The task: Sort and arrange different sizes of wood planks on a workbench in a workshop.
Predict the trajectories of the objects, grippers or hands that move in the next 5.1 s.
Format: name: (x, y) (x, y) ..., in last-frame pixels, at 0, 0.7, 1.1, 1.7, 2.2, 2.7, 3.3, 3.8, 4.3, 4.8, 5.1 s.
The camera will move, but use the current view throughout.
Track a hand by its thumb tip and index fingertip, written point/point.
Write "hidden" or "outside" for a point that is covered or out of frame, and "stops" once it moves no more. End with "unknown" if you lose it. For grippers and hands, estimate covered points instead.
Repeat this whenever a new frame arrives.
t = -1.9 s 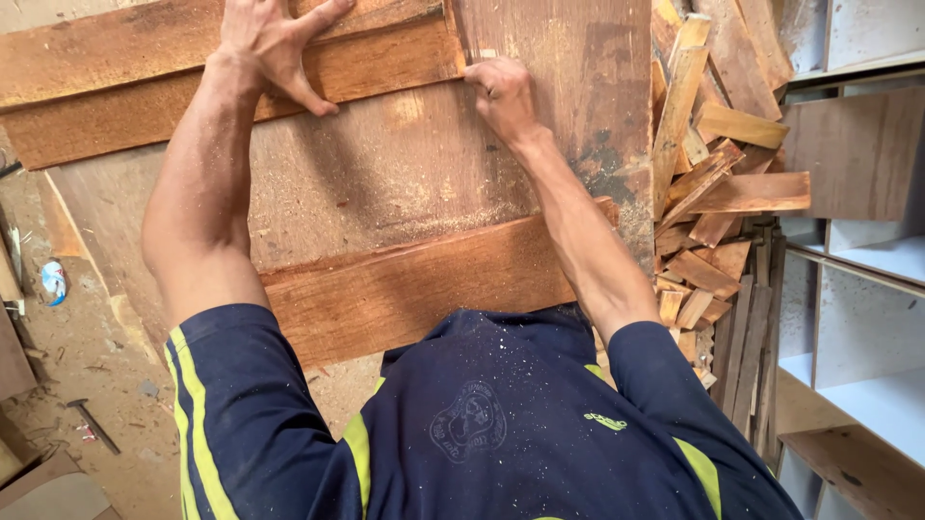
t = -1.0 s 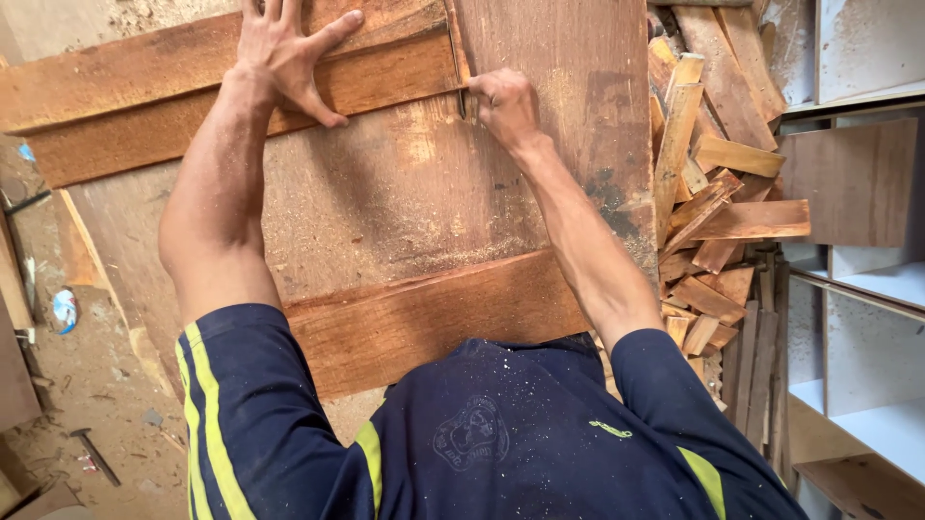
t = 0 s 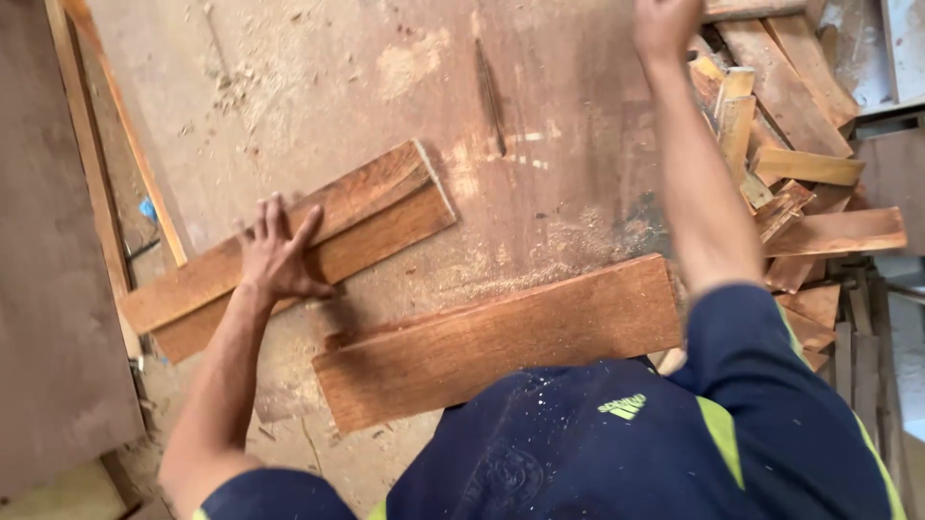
long narrow wood plank: (275, 237) (340, 293) (477, 361) (453, 352) (292, 403) (235, 398) (228, 413) stops
wide reddish wood plank: (306, 274) (367, 349) (471, 433) (441, 428) (449, 430) (417, 415) (437, 448) (419, 441) (307, 412) (241, 374) (395, 393)
wide reddish wood plank: (499, 341) (499, 341) (499, 341) (499, 341) (499, 341) (499, 341) (379, 439) (354, 451) (271, 497) (243, 499) (221, 500)
wide reddish wood plank: (477, 306) (477, 306) (477, 306) hidden hidden hidden (412, 389) (391, 412) (319, 493) (281, 486) (249, 481)
left hand: (337, 303)/(322, 210) (356, 391)/(356, 292) (504, 429)/(525, 356) (410, 457)/(378, 458) (343, 462)/(321, 445) (238, 474)/(219, 455) (309, 488)/(267, 494) (343, 450)/(356, 420) (214, 413)/(231, 386) (339, 409)/(275, 401) (446, 482)/(393, 441)
right hand: outside/(665, 6) (691, 260)/(695, 246) (603, 319)/(618, 274) (527, 396)/(498, 337) (379, 472)/(373, 432) (446, 402)/(474, 356) (476, 442)/(505, 417) (495, 423)/(528, 381) (433, 383)/(478, 373) (373, 424)/(384, 385) (487, 472)/(496, 452)

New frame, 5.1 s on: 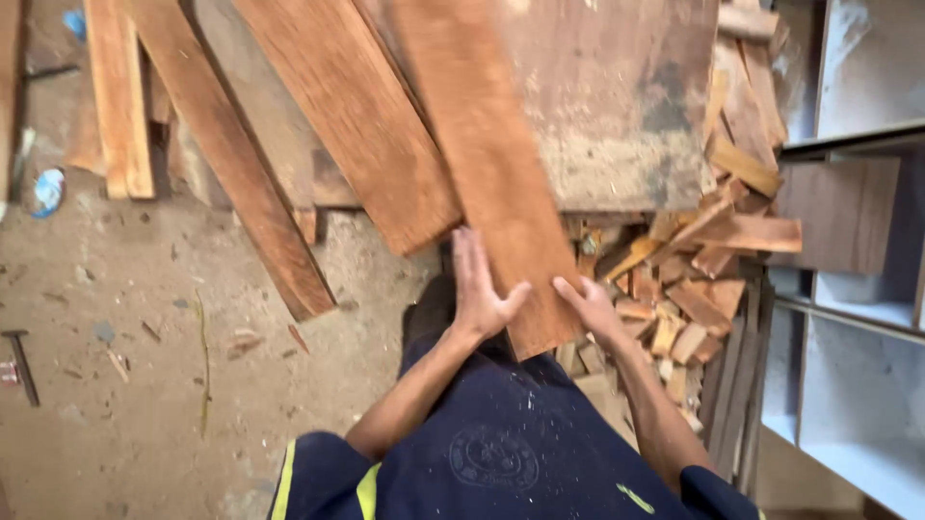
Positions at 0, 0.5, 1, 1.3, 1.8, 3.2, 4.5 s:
wide reddish wood plank: (488, 166) (551, 177) (554, 167) (554, 152) (546, 123) (542, 28) outside
left hand: (521, 277)/(468, 226) (551, 147)/(520, 91) (553, 135)/(531, 75) (551, 138)/(533, 76) (545, 136)/(529, 76) (540, 132)/(524, 69) (499, 56)/(503, 17)
right hand: (554, 285)/(553, 279) (578, 301)/(578, 313) (577, 281)/(584, 297) (576, 259)/(582, 278) (570, 220)/(578, 233) (557, 171)/(575, 128) (561, 64)/(577, 46)

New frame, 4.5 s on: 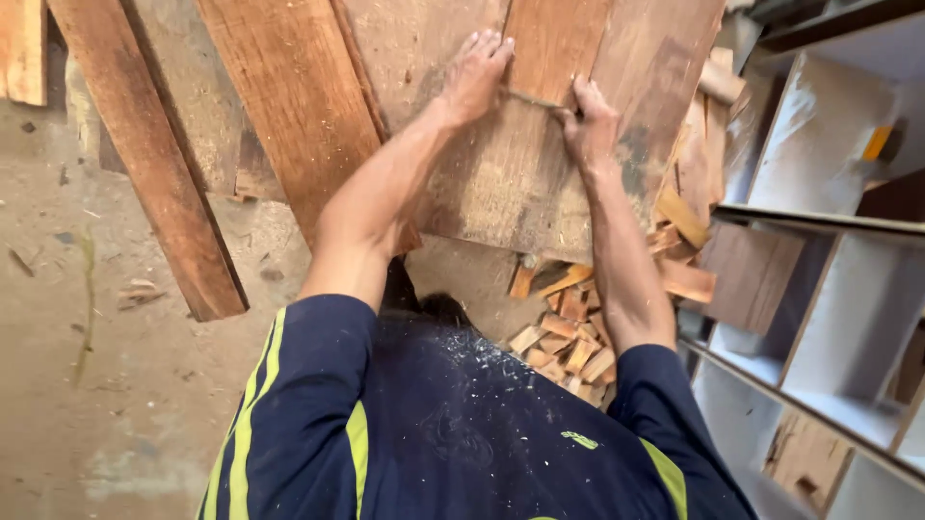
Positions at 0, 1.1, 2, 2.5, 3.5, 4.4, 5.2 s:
wide reddish wood plank: (556, 40) outside outside outside (88, 378) (153, 352) (153, 352)
wide reddish wood plank: (296, 101) (296, 101) (296, 101) (296, 101) (296, 101) (285, 185) (439, 258)
narrow sawn wood strip: hidden outside (681, 38) (659, 193) (138, 321) (251, 317) (251, 317)
left hand: (492, 83)/(505, 46) outside outside (441, 120)/(437, 125) (154, 456)/(163, 439) (291, 295)/(292, 279) (432, 280)/(396, 223)
right hand: (551, 111)/(570, 98) (573, 12)/outside (627, 161)/(644, 165) (596, 319)/(604, 302) (299, 318)/(352, 259) (307, 354)/(367, 278) (450, 365)/(444, 382)

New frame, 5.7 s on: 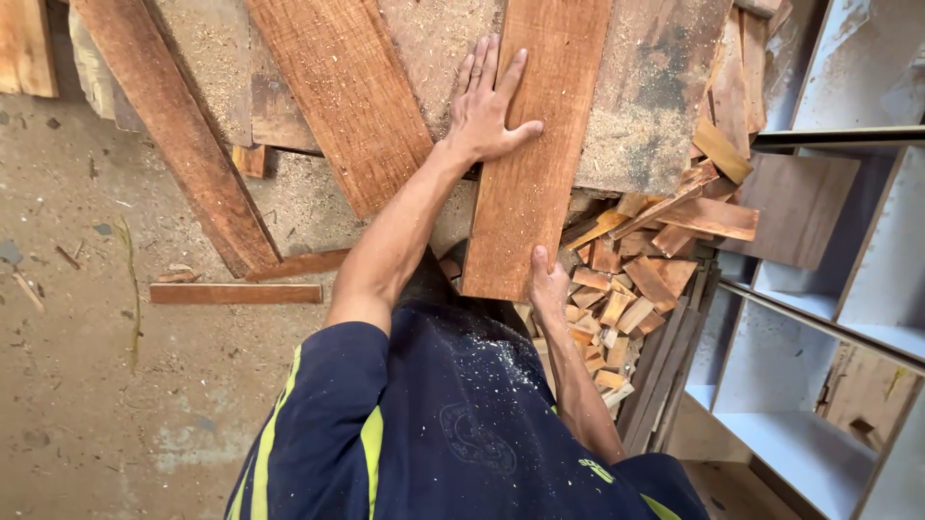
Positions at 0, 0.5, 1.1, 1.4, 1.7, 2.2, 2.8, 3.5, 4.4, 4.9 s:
wide reddish wood plank: (538, 130) (541, 74) (537, 37) (551, 14) outside outside outside outside outside outside
left hand: (538, 123)/(515, 47) (532, 124)/(520, 48) (527, 106)/(518, 32) (529, 110)/(522, 33) (526, 105)/(519, 28) (523, 118)/(509, 29) (480, 73)/(484, 24) (482, 17)/outside outside outside
right hand: (538, 248)/(535, 275) (543, 191)/(534, 217) (539, 208)/(549, 178) (544, 182)/(555, 150) (536, 155)/(561, 116) (542, 118)/(566, 82) (543, 92)/(555, 58) (549, 29)/outside outside outside

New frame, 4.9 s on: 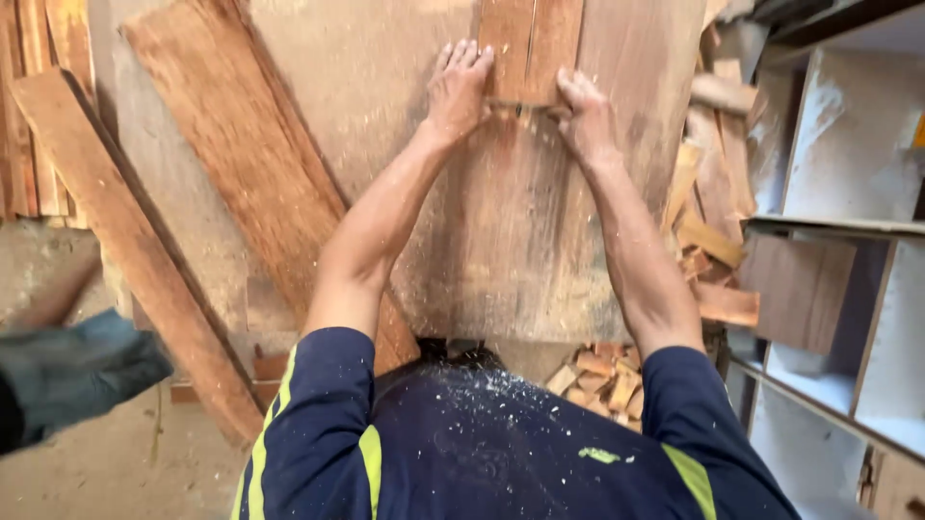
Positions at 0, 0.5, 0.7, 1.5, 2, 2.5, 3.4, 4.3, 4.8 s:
wide reddish wood plank: (529, 43) outside outside (366, 296) (358, 472) outside (267, 342) stops
wide reddish wood plank: (260, 181) (260, 181) (260, 181) (260, 181) (260, 181) (260, 181) (347, 245) (487, 230) (470, 197)
narrow sawn wood strip: (556, 46) outside (635, 46) (313, 149) (261, 281) (219, 388) (271, 336) stops
left hand: (486, 85)/(489, 37) (430, 29)/outside (423, 66)/(406, 42) (439, 382)/(454, 357) (530, 428)/(543, 385) outside/(301, 495) (339, 383)/(324, 376) (467, 260)/(466, 255) (378, 208)/(374, 194)
right hand: (552, 96)/(562, 69) (602, 82)/(653, 67) (611, 186)/(678, 134) (461, 481)/(479, 388) outside/(386, 463) (386, 512)/(365, 476) (342, 352)/(396, 276) (500, 351)/(505, 354) unknown

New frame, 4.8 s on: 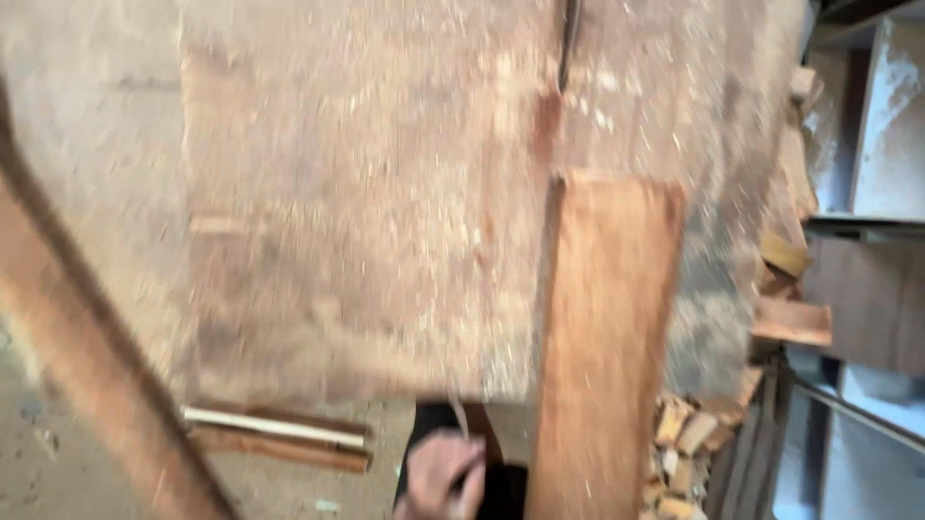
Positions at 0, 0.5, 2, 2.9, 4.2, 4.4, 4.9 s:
wide reddish wood plank: (608, 463) (576, 385) (565, 434) (564, 402) (579, 330) (578, 321) (582, 295)
left hand: (481, 456)/(478, 445) (563, 401)/(514, 327) (563, 419)/(556, 350) (557, 398)/(556, 338) (540, 399)/(535, 326) (527, 350)/(519, 312) (514, 317)/(517, 282)

